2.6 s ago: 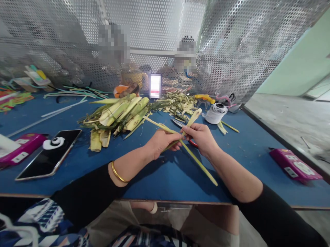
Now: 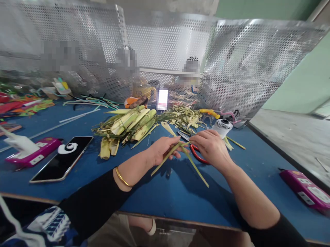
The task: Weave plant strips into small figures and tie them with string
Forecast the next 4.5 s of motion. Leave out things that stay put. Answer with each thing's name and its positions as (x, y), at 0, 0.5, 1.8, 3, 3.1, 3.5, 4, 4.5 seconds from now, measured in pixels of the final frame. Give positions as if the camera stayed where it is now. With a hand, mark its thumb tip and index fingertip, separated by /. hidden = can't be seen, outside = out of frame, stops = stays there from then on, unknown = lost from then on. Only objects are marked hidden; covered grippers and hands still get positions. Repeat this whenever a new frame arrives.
woven pale green plant strips: (181, 144) (183, 147) (186, 159) (177, 139) (178, 140) (183, 142) (176, 139) (183, 144)
left hand: (182, 138)/(187, 148) (187, 145)/(188, 151) (192, 153)/(189, 165) (182, 142)/(184, 139) (184, 144)/(185, 141) (186, 144)/(189, 140) (179, 138)/(176, 136) (186, 148)/(185, 146)
right hand: (192, 140)/(189, 143) (192, 141)/(188, 145) (191, 138)/(194, 144) (181, 152)/(175, 150) (177, 157)/(173, 159) (191, 139)/(190, 143) (185, 146)/(184, 147) (191, 142)/(186, 143)

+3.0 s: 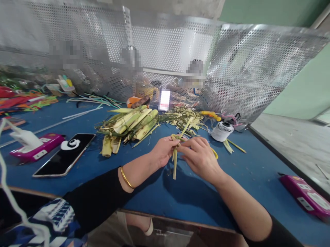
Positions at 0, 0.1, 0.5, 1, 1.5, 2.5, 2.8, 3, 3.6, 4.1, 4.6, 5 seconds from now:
woven pale green plant strips: (178, 140) (179, 141) (184, 143) (177, 139) (184, 145) (184, 144) (185, 145) stops
left hand: (183, 143)/(185, 140) (185, 145)/(186, 142) (187, 145)/(190, 142) (181, 139)/(178, 137) (186, 149)/(185, 147) (186, 146)/(185, 145) (188, 148)/(186, 146) (189, 150)/(187, 149) stops
right hand: (182, 152)/(176, 151) (178, 157)/(173, 159) (192, 140)/(191, 144) (186, 147)/(185, 148) (192, 143)/(187, 144) (201, 153)/(194, 152) (206, 148)/(197, 145) (202, 139)/(197, 140) (192, 149)/(194, 157) (194, 150)/(197, 158) (192, 146)/(196, 155) (190, 146)/(194, 153)

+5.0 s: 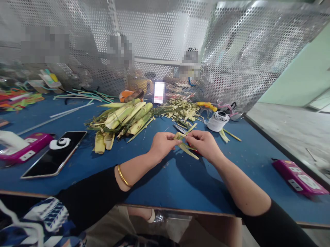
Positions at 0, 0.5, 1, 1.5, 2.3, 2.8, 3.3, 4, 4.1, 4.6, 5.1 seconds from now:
woven pale green plant strips: (181, 139) (182, 140) (182, 141) (185, 152) (189, 158) (178, 140) (172, 134) (171, 131) stops
left hand: (182, 142)/(181, 141) (181, 143)/(181, 142) (181, 146)/(184, 147) (186, 155)/(186, 157) (194, 165)/(185, 168) (184, 139)/(181, 144) (178, 134)/(174, 140) (178, 133)/(176, 135) (177, 132)/(176, 135) (169, 127)/(172, 132) (174, 131)/(173, 134)
right hand: (185, 137)/(190, 145) (188, 142)/(191, 146) (184, 140)/(185, 143) (184, 145)/(185, 148) (200, 121)/(200, 129) (196, 124)/(193, 132) (185, 121)/(182, 126) (174, 147)/(169, 148) (173, 151)/(168, 150) (177, 136)/(177, 129) (176, 141)/(181, 151)

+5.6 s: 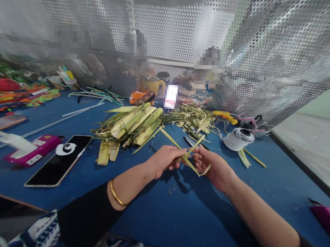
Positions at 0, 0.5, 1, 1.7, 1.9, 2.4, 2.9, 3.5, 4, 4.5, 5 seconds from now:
woven pale green plant strips: (186, 156) (190, 163) (190, 174) (184, 149) (185, 150) (185, 151) (183, 146) (185, 152) (189, 158) (189, 161) (181, 152)
left hand: (191, 149)/(189, 159) (195, 163)/(193, 168) (197, 175)/(189, 183) (190, 154)/(189, 148) (191, 157)/(191, 155) (188, 154)/(189, 151) (184, 149)/(185, 144) (188, 155)/(187, 155) (192, 153)/(189, 162) (192, 160)/(190, 165) (185, 150)/(184, 155)
right hand: (196, 145)/(191, 151) (194, 149)/(192, 156) (185, 160)/(190, 170) (180, 166)/(184, 169) (183, 162)/(185, 173) (186, 167)/(185, 177) (190, 162)/(190, 161) (185, 166)/(186, 174) (195, 149)/(192, 156) (197, 148)/(194, 154) (187, 163)/(190, 174)

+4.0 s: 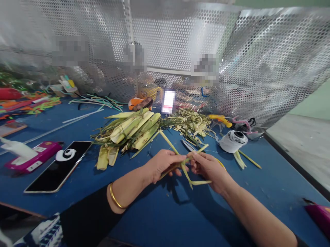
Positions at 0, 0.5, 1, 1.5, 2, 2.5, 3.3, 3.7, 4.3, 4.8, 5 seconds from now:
woven pale green plant strips: (185, 161) (186, 164) (178, 155) (178, 152) (184, 157) (184, 155) (192, 152) (188, 163) (180, 150) (178, 154) (180, 152)
left hand: (188, 156)/(186, 164) (189, 162)/(187, 168) (181, 153)/(181, 157) (181, 150)/(182, 150) (186, 155)/(189, 156) (185, 153)/(190, 155) (181, 148)/(188, 151) (191, 162)/(195, 166) (180, 148)/(186, 150) (184, 153)/(182, 156) (182, 149)/(184, 150)
right hand: (191, 151)/(188, 159) (193, 150)/(191, 156) (184, 165)/(188, 177) (191, 157)/(186, 172) (187, 159)/(185, 166) (191, 157)/(188, 164) (204, 147)/(202, 148) (193, 153)/(192, 157) (192, 152)/(190, 149) (188, 168)/(179, 169) (194, 153)/(191, 157)

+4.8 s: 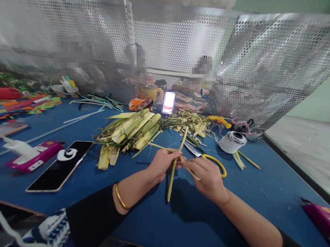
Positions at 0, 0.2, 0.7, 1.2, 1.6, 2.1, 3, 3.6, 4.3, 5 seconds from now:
woven pale green plant strips: (178, 154) (181, 152) (181, 151) (180, 148) (180, 153) (195, 149) (192, 167) (193, 169) (193, 170) (186, 177)
left hand: (184, 153)/(183, 156) (183, 149)/(185, 150) (180, 148)/(184, 150) (178, 148)/(181, 146) (184, 153)/(181, 151) (185, 151)/(186, 145) (193, 163)/(190, 171) (195, 165)/(194, 166) (193, 160)/(191, 161) (193, 173)/(191, 185)
right hand: (189, 167)/(180, 169) (195, 153)/(191, 157) (192, 159)/(186, 162) (201, 155)/(200, 146) (182, 172)/(178, 172) (215, 143)/(213, 145) (212, 159)/(212, 168) (204, 145)/(202, 151) (201, 147)/(200, 154) (192, 155)/(194, 159)

